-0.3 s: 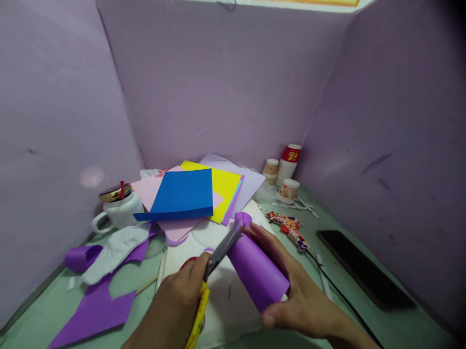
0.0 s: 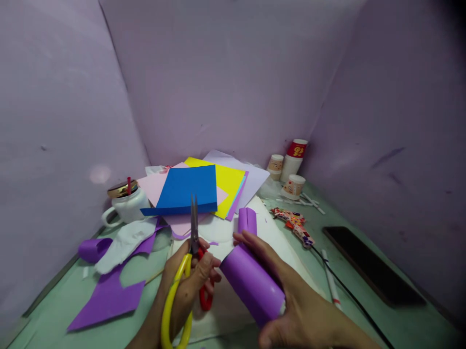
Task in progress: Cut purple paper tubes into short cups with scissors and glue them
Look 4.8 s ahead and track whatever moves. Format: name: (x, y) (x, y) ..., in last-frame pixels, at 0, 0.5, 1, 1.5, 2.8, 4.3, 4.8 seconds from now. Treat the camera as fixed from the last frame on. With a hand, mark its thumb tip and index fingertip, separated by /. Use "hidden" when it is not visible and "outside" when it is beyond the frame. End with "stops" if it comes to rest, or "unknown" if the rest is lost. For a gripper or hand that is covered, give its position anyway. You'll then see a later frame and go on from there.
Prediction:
scissors with yellow and red handles: (194, 256) (196, 257) (191, 251) (196, 257) (214, 266) hidden hidden
shorter purple paper cup: (253, 284) (247, 285) (239, 256) (255, 250) (260, 254) (184, 242) (197, 242)
left hand: (216, 250)/(206, 248) (217, 253)/(209, 246) (215, 251)/(204, 238) (220, 255)/(207, 247) (207, 278)/(217, 250) unknown
right hand: outside/(245, 234) outside/(238, 239) (255, 272)/(242, 240) (258, 250)/(258, 236) (255, 270)/(270, 245) (170, 265)/(175, 212) (241, 205)/(251, 205)

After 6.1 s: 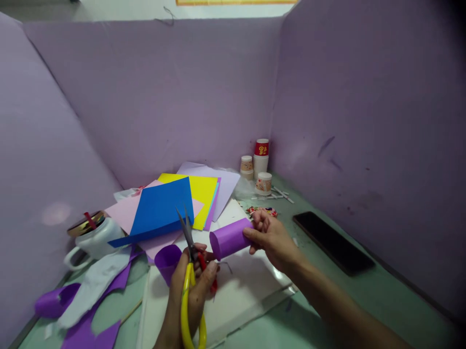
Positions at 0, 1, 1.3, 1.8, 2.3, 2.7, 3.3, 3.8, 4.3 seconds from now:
scissors with yellow and red handles: (194, 264) (186, 274) (189, 276) (194, 275) (197, 286) (199, 284) (202, 269) (215, 261) (215, 267)
longer purple paper tube: (232, 238) (225, 251) (232, 255) (238, 244) (239, 235) (240, 229) (241, 261) (243, 242) (274, 231)
left hand: (216, 258)/(205, 249) (216, 269)/(192, 254) (221, 275)/(196, 254) (220, 272)/(206, 255) (218, 269)/(209, 261) (214, 269)/(208, 262) (212, 256)/(212, 255) (229, 250)/(223, 245) (236, 258)/(224, 253)
right hand: (240, 231)/(258, 224) (242, 259)/(242, 229) (244, 276)/(245, 257) (247, 238)/(236, 243) unknown

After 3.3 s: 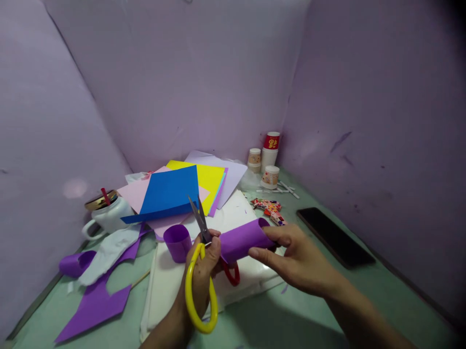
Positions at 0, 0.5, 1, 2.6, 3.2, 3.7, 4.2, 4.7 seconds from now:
scissors with yellow and red handles: (208, 246) (220, 240) (219, 245) (219, 249) (222, 252) (220, 253) (201, 245) (201, 248)
longer purple paper tube: (246, 240) (248, 226) (278, 216) (270, 231) (263, 250) (264, 249) (253, 263) (249, 256)
left hand: (219, 234)/(217, 235) (235, 231)/(228, 228) (241, 239)/(229, 235) (225, 251)/(220, 233) (222, 262)/(226, 237) (222, 266)/(227, 243) (219, 238)/(214, 235) (216, 236)/(212, 236)
right hand: (248, 250)/(248, 258) (254, 233)/(268, 192) (266, 221)/(278, 196) (255, 251)/(265, 215) (247, 266)/(251, 236) (248, 268)/(253, 236) (249, 293)/(237, 240) (244, 293)/(231, 237)

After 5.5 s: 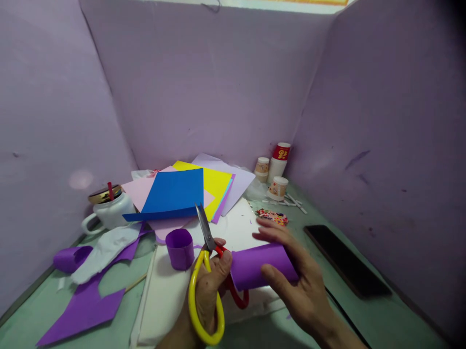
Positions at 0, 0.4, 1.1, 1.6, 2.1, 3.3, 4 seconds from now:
scissors with yellow and red handles: (211, 252) (210, 254) (209, 253) (209, 252) (223, 261) (224, 265) (198, 253)
longer purple paper tube: (264, 267) (269, 253) (250, 262) (253, 269) (284, 249) (272, 263) (270, 264)
left hand: (233, 249)/(221, 243) (234, 247)/(222, 248) (236, 254)/(223, 245) (237, 256)/(221, 242) (227, 281)/(225, 242) (219, 277)/(227, 249) (219, 248)/(212, 239)
right hand: (261, 268)/(263, 231) (259, 254)/(260, 235) (257, 277)/(252, 236) (259, 305)/(238, 233) (304, 273)/(265, 213) (283, 324)/(258, 218) (275, 334)/(258, 219)

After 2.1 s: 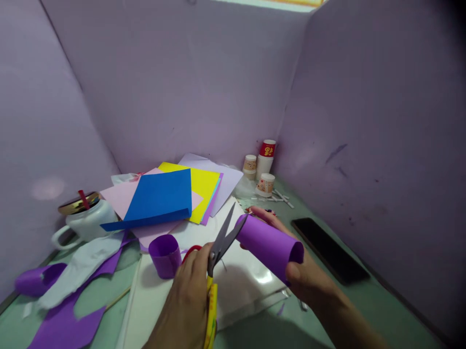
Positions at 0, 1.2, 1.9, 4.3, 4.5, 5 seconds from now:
scissors with yellow and red handles: (210, 266) (212, 270) (183, 260) hidden (211, 274) (192, 264)
longer purple paper tube: (269, 248) (258, 264) (256, 265) (256, 266) (257, 264) (249, 291)
left hand: (214, 286)/(213, 245) (207, 283)/(216, 252) (205, 253)/(198, 243) unknown
right hand: (288, 273)/(251, 212) (268, 330)/(244, 218) (262, 340)/(244, 220) (265, 337)/(241, 221) (268, 336)/(241, 221) outside/(233, 234)

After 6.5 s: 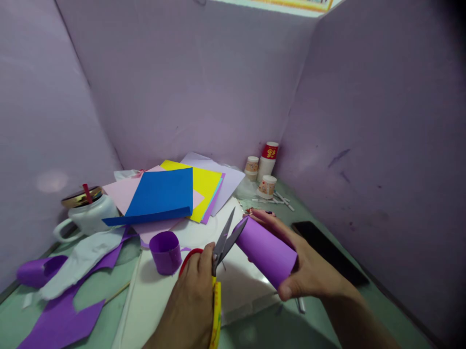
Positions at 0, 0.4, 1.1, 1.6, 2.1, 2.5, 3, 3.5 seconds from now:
scissors with yellow and red handles: (214, 268) (214, 269) (213, 270) (212, 270) (212, 271) (200, 267) (193, 255) (198, 257)
longer purple paper tube: (267, 253) (264, 260) (262, 259) (262, 258) (260, 258) (260, 265) (245, 281) (255, 279)
right hand: (282, 305)/(253, 214) (279, 319)/(249, 219) unknown

